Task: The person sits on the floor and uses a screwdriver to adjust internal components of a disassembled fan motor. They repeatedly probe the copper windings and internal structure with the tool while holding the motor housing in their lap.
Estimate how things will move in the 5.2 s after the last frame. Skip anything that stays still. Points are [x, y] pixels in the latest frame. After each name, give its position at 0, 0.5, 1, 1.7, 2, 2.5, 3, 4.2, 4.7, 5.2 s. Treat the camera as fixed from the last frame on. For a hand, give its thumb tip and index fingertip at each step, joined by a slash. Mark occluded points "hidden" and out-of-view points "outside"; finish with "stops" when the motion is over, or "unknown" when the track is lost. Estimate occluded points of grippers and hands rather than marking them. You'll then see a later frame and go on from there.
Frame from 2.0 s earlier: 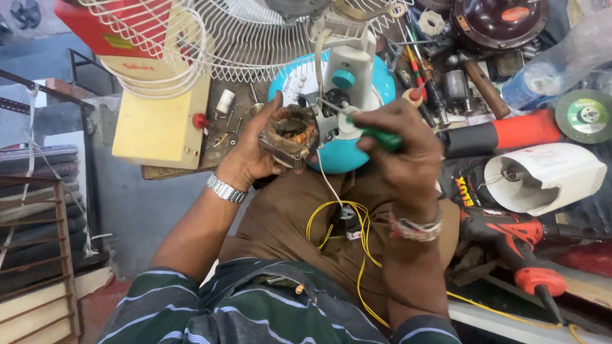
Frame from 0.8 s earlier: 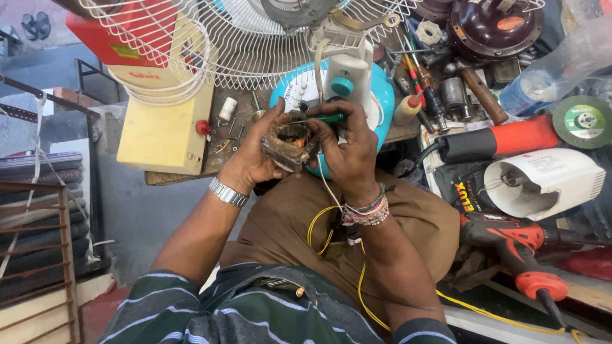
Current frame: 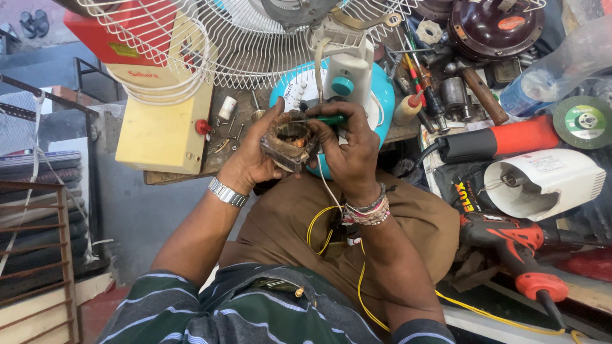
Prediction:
green-handled screwdriver: [318, 120] [319, 122] [318, 123] [314, 126] [314, 125] [334, 115] [365, 121] [313, 113] stops
right hand: [313, 123]/[326, 108] [314, 124]/[326, 110] [312, 125]/[326, 113] [308, 127]/[321, 116] [310, 126]/[323, 115] [333, 121]/[350, 108] [369, 118]/[393, 87] [307, 117]/[322, 91] [302, 118]/[325, 93] [298, 117]/[320, 94]

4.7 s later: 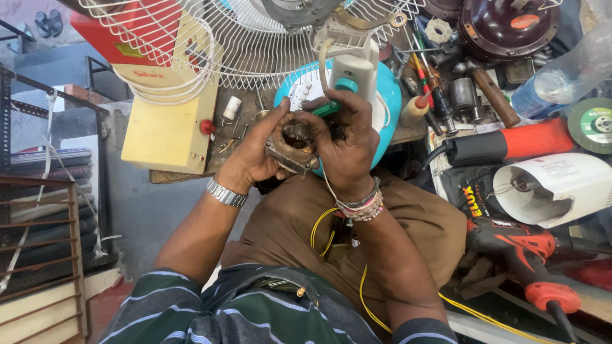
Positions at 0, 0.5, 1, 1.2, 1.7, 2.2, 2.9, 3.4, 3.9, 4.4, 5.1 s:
green-handled screwdriver: [318, 112] [317, 112] [323, 113] [340, 107] [323, 115] [320, 116] [324, 114] [324, 114] [326, 114] [324, 116] [322, 121]
right hand: [307, 117]/[331, 91] [303, 115]/[326, 93] [312, 114]/[333, 90] [333, 110]/[355, 90] [319, 118]/[332, 99] [315, 120]/[329, 102] [318, 118]/[331, 101] [315, 118]/[331, 101] [316, 118]/[332, 102] [316, 119]/[333, 102] [314, 127]/[329, 111]

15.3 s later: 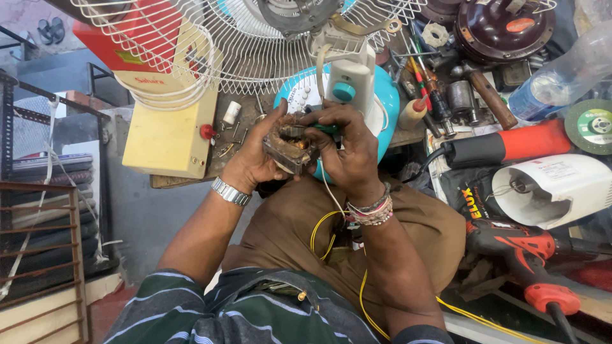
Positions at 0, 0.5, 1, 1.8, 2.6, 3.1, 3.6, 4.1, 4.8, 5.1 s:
right hand: [309, 131]/[325, 120] [308, 131]/[324, 121] [318, 126]/[335, 114] [321, 124]/[335, 114] [321, 124]/[333, 113] [319, 124]/[331, 114] [323, 123]/[337, 111] stops

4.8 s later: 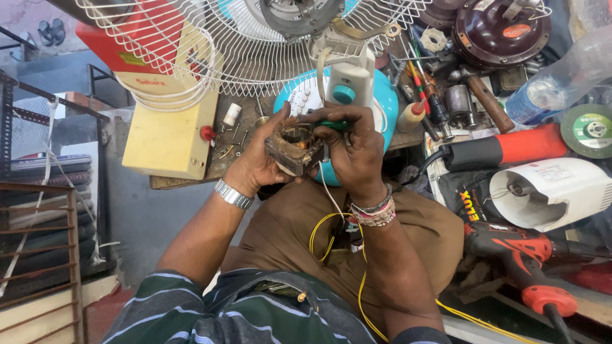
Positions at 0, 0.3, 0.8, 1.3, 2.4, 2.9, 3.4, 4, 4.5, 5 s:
green-handled screwdriver: [324, 123] [322, 124] [320, 126] [322, 125] [324, 121] [322, 121] [320, 122] [336, 143] [315, 155] [320, 158]
left hand: [280, 102]/[324, 120] [280, 104]/[319, 131] [280, 104]/[322, 125] [282, 104]/[323, 121] [280, 103]/[320, 130] [280, 104]/[319, 133] [277, 103]/[321, 120] [279, 110]/[318, 138] [277, 122]/[307, 138] [273, 134]/[285, 146]
right hand: [321, 127]/[333, 115] [322, 129]/[337, 115] [322, 129]/[332, 119] [320, 128]/[332, 119] [325, 124]/[340, 113] [325, 123]/[337, 112] [322, 125]/[334, 115] [323, 143]/[330, 132] [305, 156]/[303, 144] [305, 158]/[302, 146]

